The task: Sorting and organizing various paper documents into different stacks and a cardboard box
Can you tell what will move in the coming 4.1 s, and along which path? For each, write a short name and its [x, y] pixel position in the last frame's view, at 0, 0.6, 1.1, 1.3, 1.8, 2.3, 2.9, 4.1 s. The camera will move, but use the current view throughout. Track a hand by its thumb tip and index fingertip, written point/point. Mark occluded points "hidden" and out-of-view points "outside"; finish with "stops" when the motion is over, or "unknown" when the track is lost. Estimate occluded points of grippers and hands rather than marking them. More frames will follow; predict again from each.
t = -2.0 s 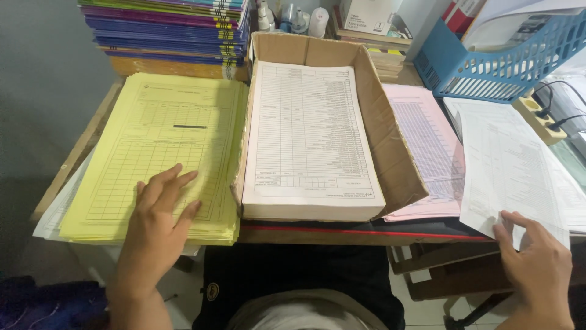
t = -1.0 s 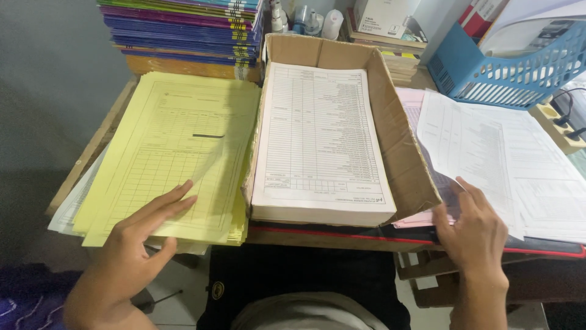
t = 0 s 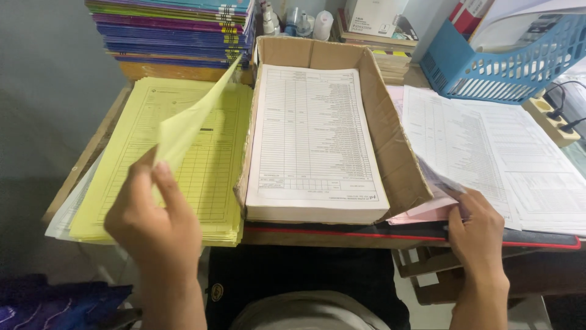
yellow form with grid and black bar: [188, 128] [312, 125] [319, 152] [322, 77] [322, 77] [322, 77] hidden hidden
white checklist form: [458, 151] [528, 147] [398, 100] [368, 115] [319, 154] [313, 154] [314, 145] [319, 130]
pink form sheet: [430, 197] [459, 152] [367, 122] [330, 170] hidden hidden hidden hidden
left hand: [152, 163]/[157, 150] [318, 192]/[353, 176] [357, 238]/[357, 196] [306, 225]/[311, 223] [300, 249]/[280, 214] [288, 235]/[284, 212] [292, 237]/[293, 208] [299, 194]/[292, 192]
right hand: [460, 208]/[447, 190] [505, 169]/[516, 175] [413, 157]/[424, 162] [372, 186]/[376, 201] [310, 250]/[296, 219] [353, 238]/[351, 213] [350, 241]/[345, 202] unknown

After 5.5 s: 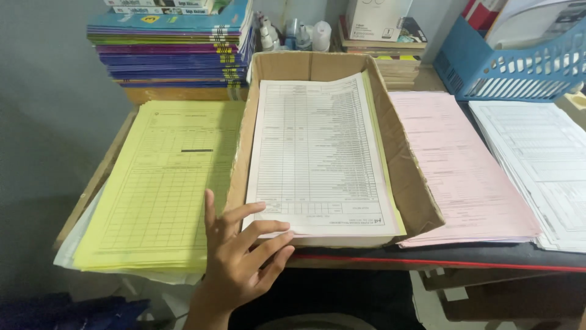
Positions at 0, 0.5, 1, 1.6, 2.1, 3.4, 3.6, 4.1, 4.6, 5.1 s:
yellow form with grid and black bar: [167, 181] [167, 181] [167, 181] [159, 181] [174, 173] [315, 158] [315, 168] [303, 102] stops
white form with dense grid: [540, 170] [540, 170] [540, 170] [540, 179] hidden [493, 183] [491, 182] [511, 174] [334, 171] [316, 184]
pink form sheet: [458, 167] [458, 167] [458, 167] [458, 167] [458, 167] [425, 160] [424, 161] [454, 165] [245, 214] hidden
left hand: [292, 244]/[289, 241] [206, 256]/[199, 218] [229, 242]/[197, 185] [212, 233]/[197, 191] [165, 249]/[148, 184] [334, 262]/[327, 200] [310, 257]/[306, 226] [299, 250]/[269, 221] [298, 260]/[265, 222] [305, 287]/[290, 238]

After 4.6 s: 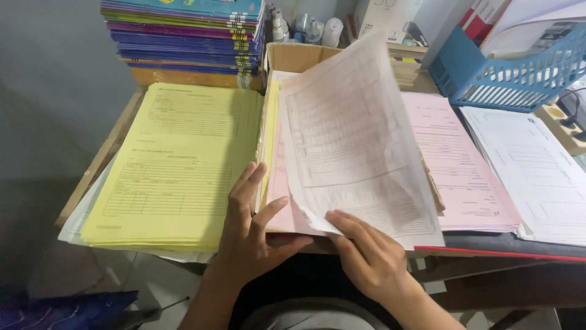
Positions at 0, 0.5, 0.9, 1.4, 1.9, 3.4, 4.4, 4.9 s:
white form with dense grid: [357, 151] [332, 167] [328, 175] [330, 170] [324, 165] [323, 145] stops
left hand: [314, 238]/[286, 200] [319, 263]/[307, 217] [316, 254]/[291, 235] [296, 254]/[276, 241] [257, 218]/[255, 231] [249, 238]/[207, 210] [298, 224]/[293, 200] [291, 229]/[252, 169]
right hand: [340, 239]/[338, 238] [373, 242]/[401, 196] [354, 252]/[385, 210] [359, 254]/[389, 214] [388, 228]/[378, 226] [432, 178]/[450, 150] [367, 220]/[376, 201] [389, 226]/[411, 199]

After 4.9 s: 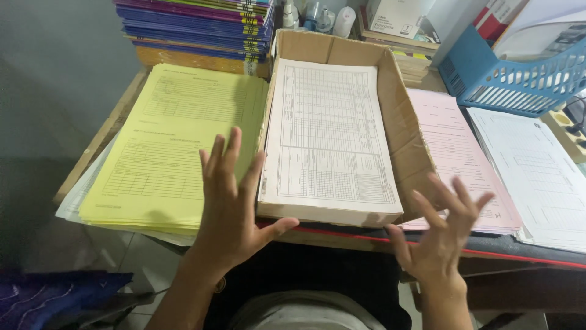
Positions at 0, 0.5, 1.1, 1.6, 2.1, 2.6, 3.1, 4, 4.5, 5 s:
yellow form with two lined sections: [174, 145] [174, 145] [180, 146] [189, 143] [239, 130] [336, 123] [331, 142] [341, 72] stops
white table form with black logo: [533, 174] [533, 174] [536, 171] [522, 173] [462, 153] [458, 150] [462, 157] [385, 123] [338, 154] [340, 152]
pink form sheet: [456, 156] [456, 156] [456, 156] [456, 156] [456, 156] [456, 156] [423, 225] [336, 183] [284, 221] hidden
left hand: [296, 218]/[261, 154] [234, 221]/[206, 161] [194, 202]/[185, 156] [191, 210]/[183, 156] [218, 161]/[223, 136] [363, 205]/[367, 176] [358, 239]/[343, 177] [342, 214]/[336, 190] [282, 244]/[273, 224] [304, 229]/[287, 224]
right hand: [394, 221]/[418, 194] [536, 215]/[555, 201] [577, 228]/[573, 219] [550, 205]/[555, 202] [439, 214]/[450, 218] [427, 215]/[441, 238] [450, 211]/[452, 227] [385, 189]/[377, 192] [315, 244]/[302, 224] [357, 238]/[356, 222]

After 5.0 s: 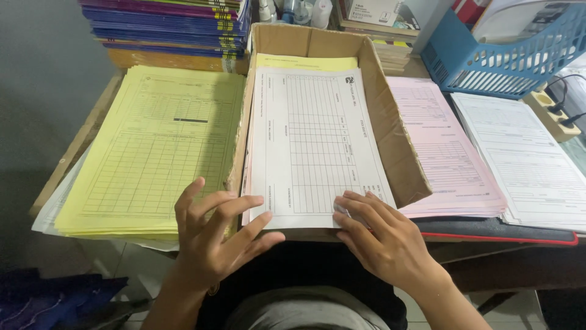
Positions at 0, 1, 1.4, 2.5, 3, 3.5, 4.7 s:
white table form with black logo: [316, 147] [312, 133] stops
yellow form with grid and black bar: [157, 148] [157, 148] [157, 148] [155, 151] [161, 147] [164, 143] [323, 129]
white form with two tables: [522, 159] [522, 159] [522, 159] hidden [473, 139] [453, 153] [446, 155]
left hand: [283, 227]/[264, 223] [251, 219]/[196, 161] [216, 221]/[186, 172] [167, 213]/[176, 173] [153, 217]/[179, 194] [163, 183]/[163, 165] [352, 213]/[368, 199]
right hand: [337, 233]/[336, 217] [428, 209]/[419, 183] unknown

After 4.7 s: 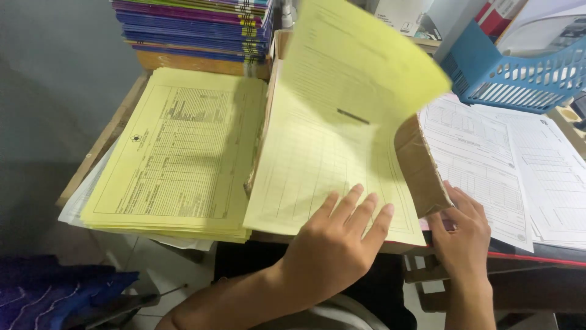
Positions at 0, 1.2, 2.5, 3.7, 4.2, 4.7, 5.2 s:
yellow form with grid and black bar: [343, 133] [334, 151] [281, 126] hidden hidden hidden hidden
white form with two tables: [476, 165] [471, 151] [377, 127] [326, 132] stops
pink form sheet: [427, 223] [441, 214] [459, 237] hidden hidden hidden hidden
white printed form sheet: [549, 179] [549, 179] [549, 179] [549, 179] [549, 179] [535, 136] [543, 158]
left hand: [370, 219]/[387, 206] [319, 208]/[317, 210] [317, 219]/[287, 198] [281, 209]/[224, 178] [291, 212]/[243, 182] [224, 177]/[201, 157] [229, 182]/[202, 164]
right hand: [431, 210]/[432, 202] [467, 208]/[452, 198] [357, 211]/[353, 191] [358, 214]/[372, 184] [414, 220]/[454, 189] [495, 197]/[510, 181] [530, 192]/outside

